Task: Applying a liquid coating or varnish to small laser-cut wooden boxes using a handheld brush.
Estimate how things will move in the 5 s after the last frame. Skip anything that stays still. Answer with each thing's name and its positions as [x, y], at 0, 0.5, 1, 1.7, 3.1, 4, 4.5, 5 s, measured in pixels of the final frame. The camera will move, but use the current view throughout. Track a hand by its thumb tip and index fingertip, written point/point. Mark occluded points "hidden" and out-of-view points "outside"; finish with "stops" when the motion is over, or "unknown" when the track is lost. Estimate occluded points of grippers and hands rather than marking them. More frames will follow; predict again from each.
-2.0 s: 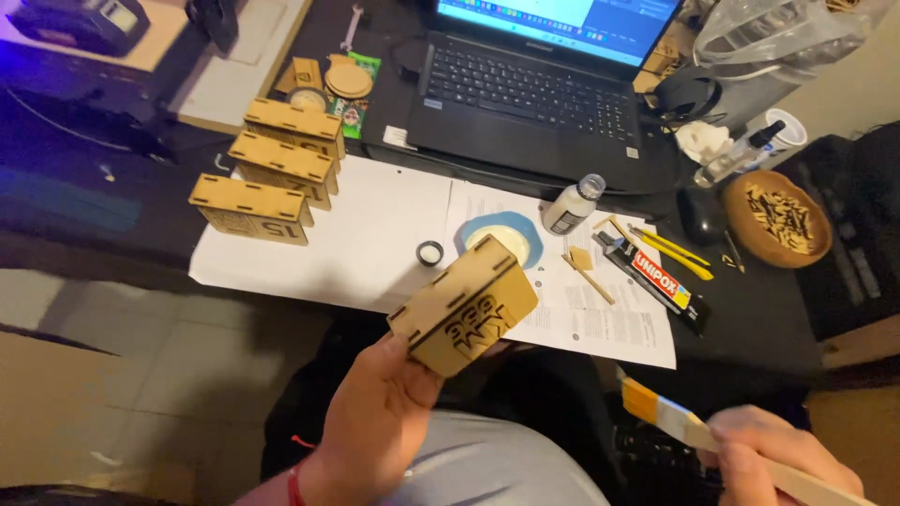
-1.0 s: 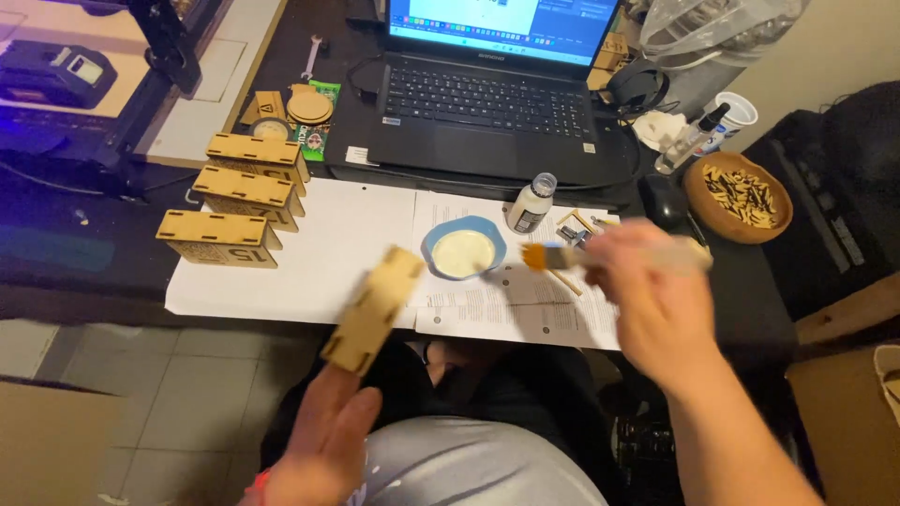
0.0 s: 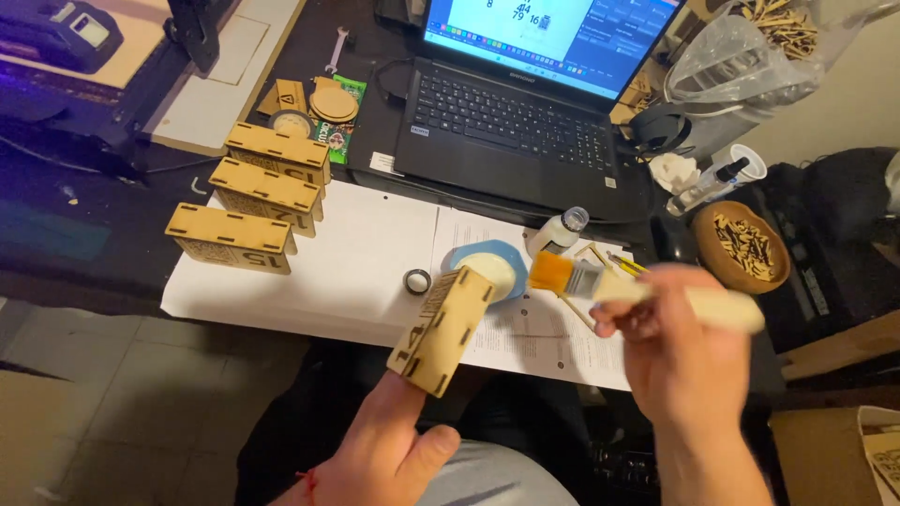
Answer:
wooden box numbered 14: [443, 329] [452, 357] [455, 363] [471, 371] [471, 364] [481, 402] [414, 344] [370, 298]
flat wooden-handled paintbrush: [640, 291] [550, 478] [569, 500] [649, 404] outside [740, 477] [743, 385] [611, 345]
left hand: [450, 428]/[443, 338] [474, 497]/[466, 355] outside/[488, 393] [487, 480]/[486, 373] [473, 490]/[478, 383] [466, 501]/[493, 417] [432, 428]/[426, 366] [373, 395]/[398, 307]
right hand: [660, 283]/[645, 284] outside/[531, 474] outside [647, 418]/[624, 398] outside [770, 487]/[735, 450] [766, 387]/[745, 371] [626, 350]/[602, 337]

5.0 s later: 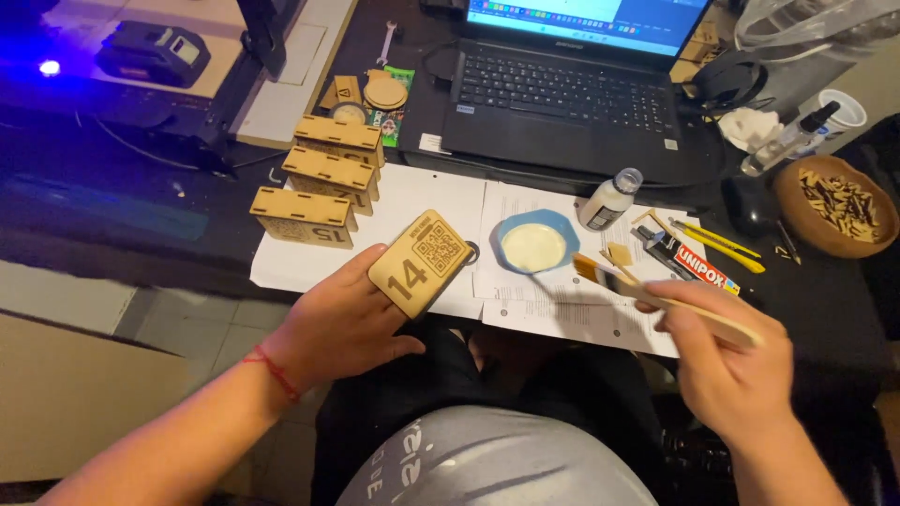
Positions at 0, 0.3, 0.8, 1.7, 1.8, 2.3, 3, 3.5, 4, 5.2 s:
wooden box numbered 14: [420, 263] [419, 255] [426, 267] [480, 284] [486, 284] [479, 296] [404, 266] [403, 264] [403, 263] [389, 267]
flat wooden-handled paintbrush: [661, 301] [615, 239] [553, 225] [646, 229] [631, 243] [544, 331] [557, 314] [479, 264] [456, 268] [452, 274]
left hand: [427, 353]/[445, 269] [425, 353]/[450, 262] [453, 367]/[444, 279] [499, 390]/[495, 303] [514, 391]/[494, 306] [486, 399]/[486, 305] [409, 365]/[422, 268] [417, 356]/[426, 272] [411, 333]/[387, 261] [366, 298]/[394, 281]
right hand: [677, 305]/[652, 294] [624, 234]/[600, 237] [543, 223]/[551, 240] [671, 216]/[651, 219] [653, 229]/[631, 232] [550, 347]/[534, 331] [567, 315]/[553, 306] [487, 266]/[474, 263] [459, 267]/[453, 276] [451, 271]/[448, 270]

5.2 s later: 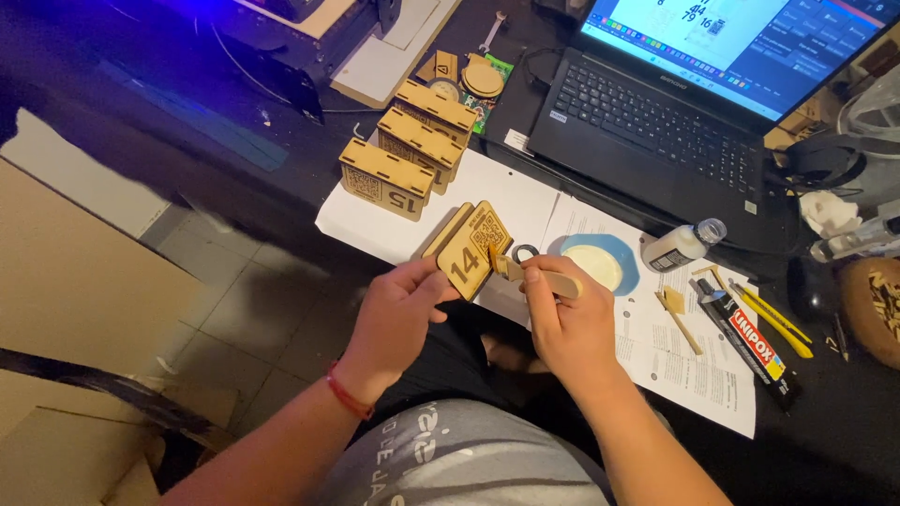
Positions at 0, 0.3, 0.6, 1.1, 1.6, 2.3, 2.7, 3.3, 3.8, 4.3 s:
wooden box numbered 14: [470, 250] [472, 247] [482, 260] [485, 259] [476, 257] [514, 278] [512, 284] [526, 301] [529, 304] [544, 310]
flat wooden-handled paintbrush: [530, 274] [542, 271] [571, 264] [531, 292] [561, 272] [573, 338] [577, 361] [634, 336] [712, 381] [609, 420]
left hand: [442, 274]/[466, 265] [438, 254]/[446, 285] [442, 260]/[465, 258] [442, 245]/[485, 244] [442, 263]/[467, 229] [460, 276]/[511, 245] [445, 270]/[516, 245] [418, 296]/[537, 246] [409, 305]/[526, 252] [411, 315]/[521, 273]
right hand: [533, 271]/[524, 270] [548, 269]/[537, 267] [580, 261]/[564, 257] [538, 295]/[521, 288] [568, 275]/[554, 264] [573, 358]/[558, 334] [595, 374]/[571, 354] [654, 334]/[624, 328] [749, 385]/[702, 364] [630, 482]/[606, 463]

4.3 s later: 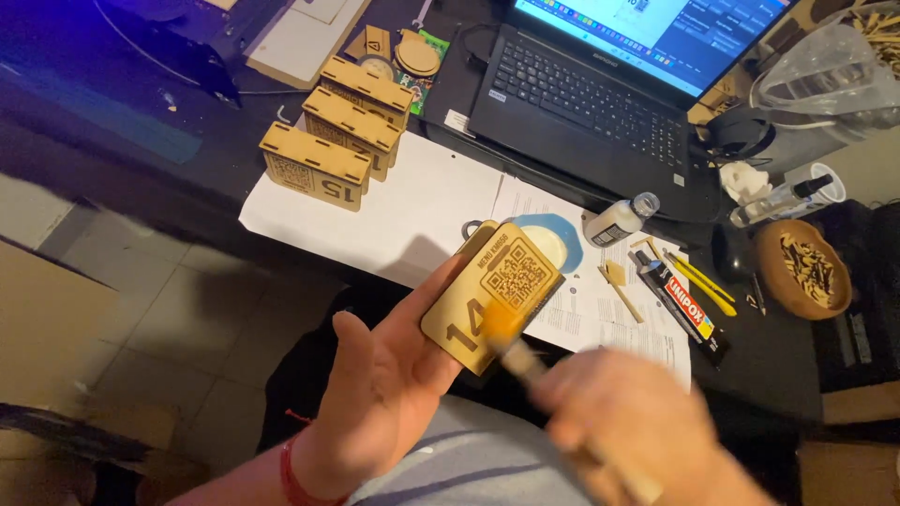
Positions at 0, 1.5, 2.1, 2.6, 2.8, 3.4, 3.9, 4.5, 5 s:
wooden box numbered 14: [491, 295] [430, 278] [482, 299] [505, 293] [510, 302] [511, 307] [526, 315] [519, 325] [516, 325]
flat wooden-handled paintbrush: [562, 401] [578, 231] [656, 258] [540, 395] [577, 343] [611, 372] [631, 338] [688, 309] [696, 299]
left hand: [345, 315]/[465, 258] [282, 305]/[402, 245] [356, 286]/[469, 256] [387, 298]/[485, 258] [387, 305]/[490, 262] [392, 310]/[489, 270] [396, 306]/[502, 277] [382, 307]/[500, 283] [379, 299]/[499, 283]
right hand: [586, 462]/[562, 444] [578, 220]/[565, 255] [686, 251]/[669, 251] [538, 423]/[521, 385] [592, 356]/[562, 345] [616, 400]/[594, 363] [634, 362]/[620, 333] [732, 300]/[684, 299] [718, 287]/[680, 290]

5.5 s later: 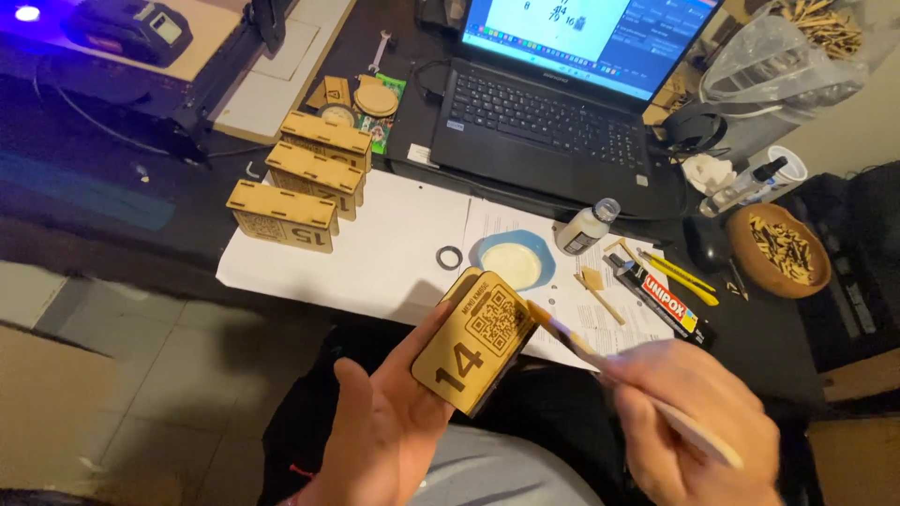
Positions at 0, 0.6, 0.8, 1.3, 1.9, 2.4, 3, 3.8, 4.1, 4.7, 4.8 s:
flat wooden-handled paintbrush: [622, 377] [564, 440] [592, 461] [615, 385] [563, 433] [581, 440] [604, 379] [551, 430] [520, 443] [636, 323] [589, 398]
left hand: [341, 359]/[450, 303] [335, 380]/[444, 310] [344, 394]/[443, 307] [354, 407]/[452, 310] [332, 401]/[445, 305] [322, 357]/[452, 306] [341, 360]/[457, 300] [311, 370]/[457, 293] [301, 364]/[456, 295] [297, 362]/[458, 308] [308, 374]/[463, 308]
right hand: [631, 393]/[611, 375] [582, 482]/[559, 447] outside/[591, 484] [603, 405]/[599, 390] [553, 457]/[550, 447] [597, 477]/[575, 450] [599, 385]/[580, 369] [546, 458]/[533, 430] [533, 484]/[511, 449] [641, 318]/[622, 311] [583, 403]/[553, 399]

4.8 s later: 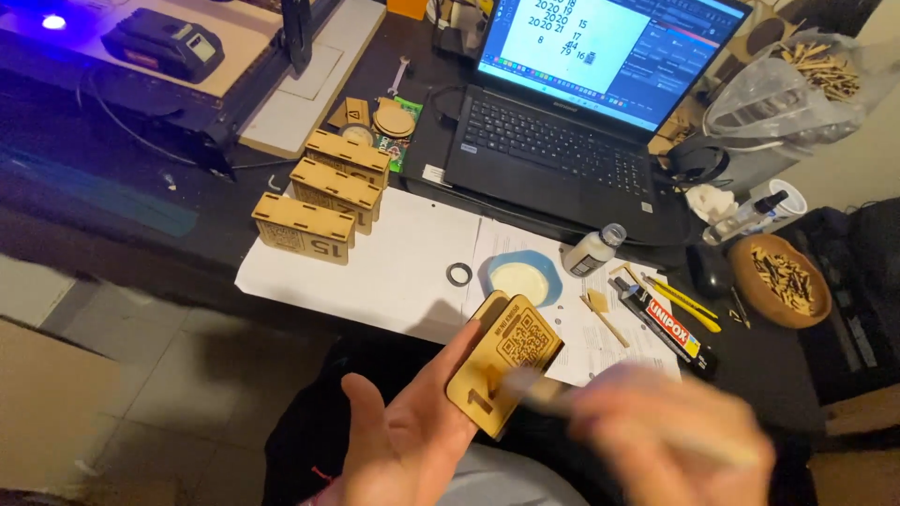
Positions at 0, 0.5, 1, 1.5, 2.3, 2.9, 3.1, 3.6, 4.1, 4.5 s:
flat wooden-handled paintbrush: [607, 413] [584, 433] [622, 360] [574, 427] [597, 444] [557, 497] [693, 358] [672, 385] [576, 398] [570, 378]
left hand: [346, 375]/[488, 322] [352, 372]/[497, 320] [348, 360]/[491, 320] [349, 352]/[504, 310] [336, 359]/[480, 322] [330, 367]/[478, 328] [323, 367]/[474, 328] [330, 359]/[473, 331] [340, 359]/[489, 320] [344, 365]/[487, 317]
right hand: [603, 417]/[572, 413] [569, 441]/[543, 426] [622, 353]/[603, 354] [568, 433]/[549, 421] [627, 434]/[607, 419] [575, 483]/[566, 478] [681, 360]/[661, 364] [669, 379]/[639, 398] [572, 395]/[550, 387] [565, 386]/[552, 394]

